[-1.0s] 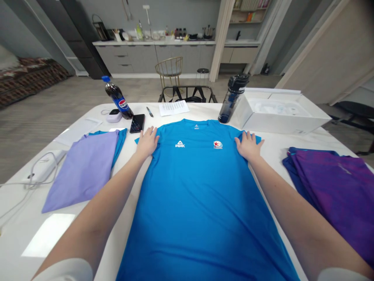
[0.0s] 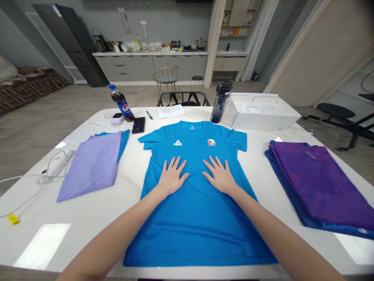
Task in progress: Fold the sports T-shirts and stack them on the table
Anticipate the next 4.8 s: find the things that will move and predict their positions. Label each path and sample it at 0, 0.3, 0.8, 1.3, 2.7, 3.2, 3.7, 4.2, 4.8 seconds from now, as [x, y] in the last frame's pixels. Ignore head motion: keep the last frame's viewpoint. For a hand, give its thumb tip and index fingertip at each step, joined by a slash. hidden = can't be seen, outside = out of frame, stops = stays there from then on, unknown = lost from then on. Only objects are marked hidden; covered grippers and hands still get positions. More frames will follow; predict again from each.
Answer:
left hand: [189, 174]/[187, 160] [192, 188]/[197, 175] [196, 200]/[203, 195] [185, 171]/[182, 158] [185, 137]/[181, 131] [210, 137]/[209, 131] [219, 137]/[217, 132] [142, 138]/[140, 136] [142, 131]/[142, 131]
right hand: [204, 172]/[204, 160] [201, 184]/[194, 173] [208, 205]/[201, 200] [214, 169]/[215, 157] [204, 136]/[208, 131] [237, 139]/[236, 135] [241, 140]/[243, 138] [167, 144]/[167, 143] [149, 151]/[145, 150]

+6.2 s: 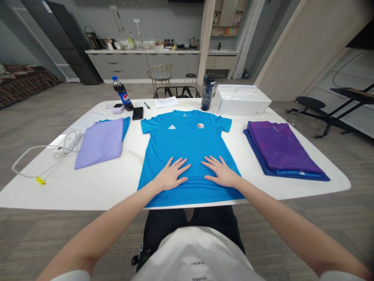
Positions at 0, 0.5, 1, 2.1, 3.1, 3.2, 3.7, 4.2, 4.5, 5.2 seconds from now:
bright blue sports T-shirt with chest logos: [187, 151] [188, 153] [187, 154] [188, 156] [188, 152] [190, 153] [185, 147] [181, 153] [179, 149] [177, 153]
left hand: [188, 180]/[192, 166] [196, 200]/[195, 194] [196, 201]/[194, 202] [191, 143]/[190, 136] [201, 113]/[200, 113] [200, 113]/[200, 113] [184, 106]/[186, 113] [178, 125]/[177, 126] [178, 113]/[178, 114] [175, 116]/[172, 118]
right hand: [205, 177]/[201, 162] [225, 192]/[223, 187] [226, 198]/[229, 200] [207, 136]/[208, 132] [229, 120]/[230, 122] [228, 120]/[229, 123] [181, 104]/[181, 109] [186, 113]/[185, 111] [192, 110]/[191, 110] [191, 111]/[191, 109]

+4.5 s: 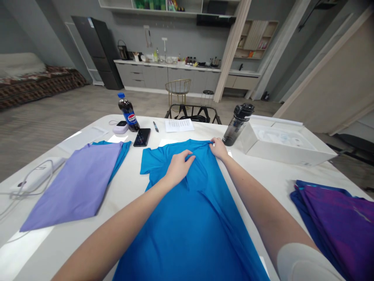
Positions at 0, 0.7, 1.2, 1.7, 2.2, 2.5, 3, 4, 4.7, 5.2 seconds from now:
bright blue sports T-shirt with chest logos: [187, 205] [183, 204] [183, 202] [180, 203] [181, 213] [181, 213] [181, 213] [179, 228] [179, 237] [181, 228]
left hand: [194, 155]/[193, 155] [188, 151]/[183, 152] [187, 146]/[186, 144] [176, 150]/[173, 146] [196, 179]/[196, 168] [196, 179]/[196, 167] [204, 229]/[210, 226] outside outside outside
right hand: [210, 143]/[209, 142] [209, 145]/[209, 141] [215, 143]/[212, 140] [211, 141]/[212, 140] [204, 181]/[201, 171] [216, 220]/[213, 203] outside/[237, 276] outside outside outside

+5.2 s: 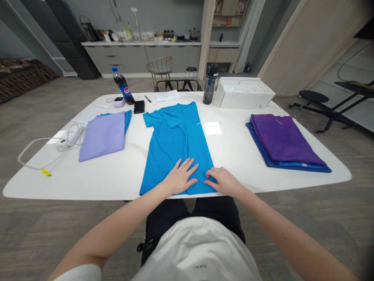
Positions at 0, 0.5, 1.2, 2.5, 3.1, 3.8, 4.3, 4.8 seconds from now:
bright blue sports T-shirt with chest logos: [176, 144] [176, 144] [179, 148] [185, 143] [186, 141] [186, 145] stops
left hand: [198, 181]/[199, 165] [188, 141]/[187, 133] [148, 114]/[146, 111] [178, 109]/[177, 107] [177, 104]/[177, 103] [185, 115]/[186, 113] [182, 134]/[181, 128] [180, 134]/[179, 130]
right hand: [206, 182]/[209, 180] [195, 134]/[194, 130] [174, 117]/[174, 118] [190, 113]/[196, 114] [195, 106]/[196, 106] [194, 121]/[193, 121] [193, 122]/[193, 121] [190, 133]/[189, 133]

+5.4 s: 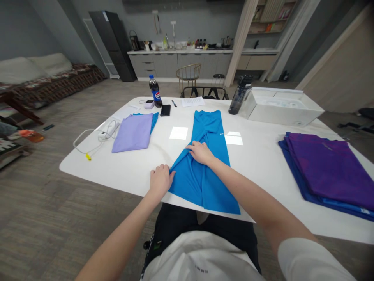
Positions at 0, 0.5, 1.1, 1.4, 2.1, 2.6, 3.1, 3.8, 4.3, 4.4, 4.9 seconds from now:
bright blue sports T-shirt with chest logos: [203, 155] [210, 156] [212, 155] [212, 152] [208, 152] [210, 153] stops
left hand: [173, 171]/[168, 172] [198, 189]/[204, 189] [210, 195]/[211, 193] [214, 164]/[216, 163] [214, 125]/[214, 126] [217, 128]/[219, 128] [207, 129]/[206, 124] [207, 130]/[208, 129] [186, 192]/[199, 195] [185, 198]/[197, 200] [198, 176]/[204, 181]
right hand: [191, 151]/[186, 148] [205, 152]/[200, 151] [214, 168]/[212, 165] [219, 144]/[218, 145] [216, 122]/[219, 120] [221, 116]/[222, 117] [213, 122]/[215, 118] [224, 169]/[220, 166] [241, 201]/[231, 202] [241, 206]/[232, 206] [240, 185]/[235, 187]

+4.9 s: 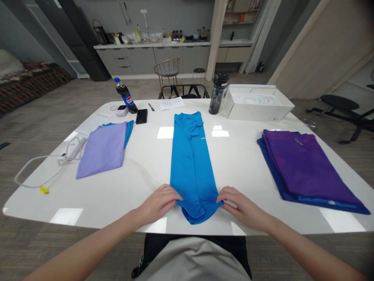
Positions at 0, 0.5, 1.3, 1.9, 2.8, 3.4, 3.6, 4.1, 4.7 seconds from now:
bright blue sports T-shirt with chest logos: [192, 164] [190, 140] [190, 139] [188, 131] [188, 131] [189, 132] [189, 133] [194, 178] [196, 178]
right hand: [221, 203]/[216, 204] [202, 119]/[203, 126] [203, 119]/[205, 121] [189, 119]/[189, 116] [191, 139]/[192, 132] [205, 151]/[203, 148] [204, 149]/[204, 150] [219, 208]/[219, 212] [203, 150]/[209, 147]

